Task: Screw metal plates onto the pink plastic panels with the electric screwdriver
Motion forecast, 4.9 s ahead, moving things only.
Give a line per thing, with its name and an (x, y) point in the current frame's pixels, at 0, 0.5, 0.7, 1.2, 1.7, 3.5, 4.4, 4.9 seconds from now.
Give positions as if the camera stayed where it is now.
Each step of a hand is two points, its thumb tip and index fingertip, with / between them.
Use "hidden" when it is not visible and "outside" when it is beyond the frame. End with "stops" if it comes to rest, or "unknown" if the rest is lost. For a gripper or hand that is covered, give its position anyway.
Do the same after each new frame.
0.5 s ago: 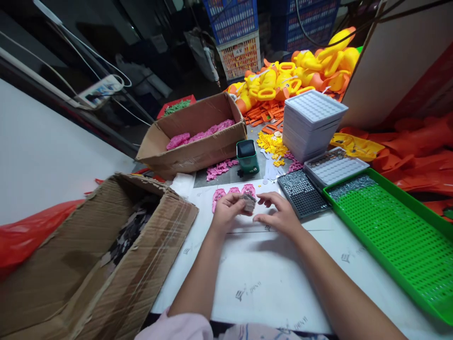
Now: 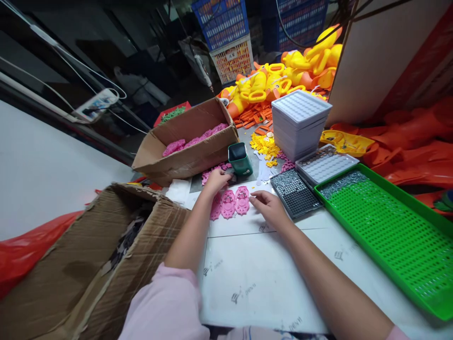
left hand: (233, 172)/(230, 178) (236, 180)/(230, 172) (221, 179)/(217, 172) (132, 211)/(129, 212) (152, 208)/(150, 204) (153, 211)/(152, 207) (112, 210)/(119, 210) (118, 210)/(124, 211)
right hand: (249, 198)/(249, 197) (255, 194)/(253, 197) (259, 195)/(257, 197) (256, 202)/(259, 199) (255, 202)/(258, 200) (253, 202)/(256, 201) stops

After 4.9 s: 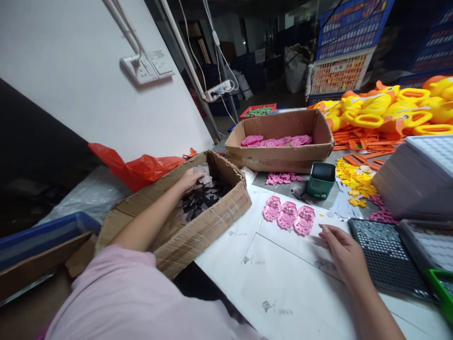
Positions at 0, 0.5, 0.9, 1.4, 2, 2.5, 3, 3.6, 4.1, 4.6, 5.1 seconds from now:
thick stack of grey metal plates: (202, 175) (219, 169) (313, 245) (318, 237) (315, 243) (323, 245) (322, 241) stops
left hand: (205, 167)/(207, 169) (221, 169)/(220, 167) (317, 243)/(314, 235) (330, 237)/(328, 235) (322, 239)/(327, 234) (330, 241)/(331, 236) (327, 237)/(328, 237) unknown
right hand: (322, 228)/(319, 226) (325, 228)/(321, 224) (332, 278)/(334, 224) (327, 230)/(320, 219) (317, 233)/(315, 223) (322, 231)/(325, 223) (322, 233)/(324, 219) (305, 252)/(316, 221) (310, 243)/(316, 225) (304, 248)/(318, 241) (303, 247)/(313, 220)

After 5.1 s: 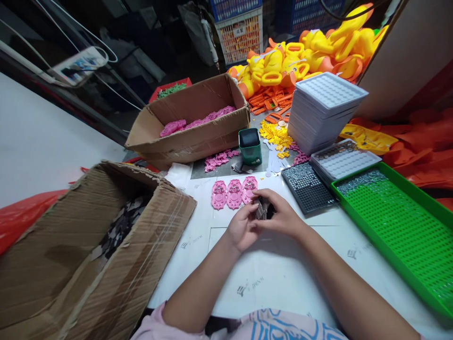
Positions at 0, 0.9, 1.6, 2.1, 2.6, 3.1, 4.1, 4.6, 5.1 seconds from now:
left hand: (260, 205)/(262, 201) (260, 204)/(262, 199) (255, 196)/(260, 195) (259, 198)/(266, 201) stops
right hand: (253, 222)/(251, 193) (262, 208)/(251, 199) (257, 227)/(263, 178) (253, 223)/(251, 193) (253, 227)/(254, 182) (255, 224)/(256, 199) (255, 232)/(251, 195) (262, 231)/(252, 191) (259, 233)/(252, 193)

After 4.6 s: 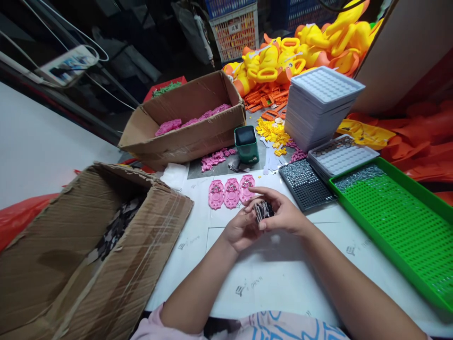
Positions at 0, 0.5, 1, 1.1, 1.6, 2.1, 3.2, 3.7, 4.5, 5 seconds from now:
thick stack of grey metal plates: (264, 212) (265, 211) (264, 209) (264, 209) (265, 211) (254, 196) (226, 165) (227, 165) (229, 166) (228, 170)
left hand: (257, 213)/(260, 206) (257, 212)/(263, 206) (257, 203)/(267, 205) (257, 204)/(266, 203) (258, 207)/(264, 203) (252, 198)/(255, 192) (228, 164)/(223, 162) (228, 169)/(223, 165) (231, 176)/(226, 165) (234, 188)/(230, 176)
right hand: (259, 230)/(248, 190) (256, 232)/(248, 192) (253, 224)/(248, 198) (253, 224)/(248, 198) (254, 228)/(245, 203) (252, 210)/(255, 185) (268, 182)/(259, 179) (272, 179)/(261, 178) (272, 178)/(262, 180) (269, 180)/(260, 180)

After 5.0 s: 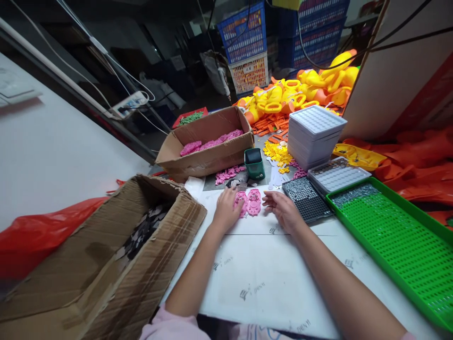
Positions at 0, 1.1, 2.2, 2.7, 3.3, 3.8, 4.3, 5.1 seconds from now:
pink plastic panel: (253, 202) (256, 205) (261, 215) stops
single grey metal plate: hidden hidden hidden hidden hidden hidden (253, 185) (267, 209)
left hand: (243, 200)/(239, 190) (256, 223)/(265, 220) unknown
right hand: (272, 193)/(265, 193) (267, 204)/(264, 202) (267, 202)/(267, 205) (266, 201)/(267, 205) (266, 204)/(267, 205) (258, 193)/(257, 192) (256, 190)/(256, 186) (267, 211)/(266, 210)

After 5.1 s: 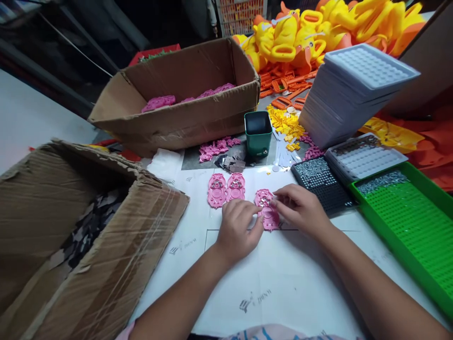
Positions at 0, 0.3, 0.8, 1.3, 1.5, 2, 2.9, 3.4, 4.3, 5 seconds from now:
pink plastic panel: (267, 210) (267, 210) (266, 209) (269, 212) (270, 212) (273, 222) (274, 229) (274, 229) (272, 227) (269, 225)
single grey metal plate: (273, 199) (278, 199) (273, 197) (266, 204) (266, 204) (271, 213) stops
left hand: (260, 216)/(263, 213) (258, 216)/(263, 213) (273, 235)/(270, 223) (269, 230)/(274, 227) (269, 230)/(273, 228) (273, 235)/(270, 236) (270, 228)/(273, 213) (271, 223)/(276, 218) stops
right hand: (274, 202)/(273, 199) (279, 205)/(274, 196) (277, 204)/(272, 199) (271, 210)/(266, 204) (271, 210)/(265, 203) (278, 220)/(273, 209) (279, 221)/(274, 216) (278, 220)/(275, 216) (277, 219)/(277, 217) outside

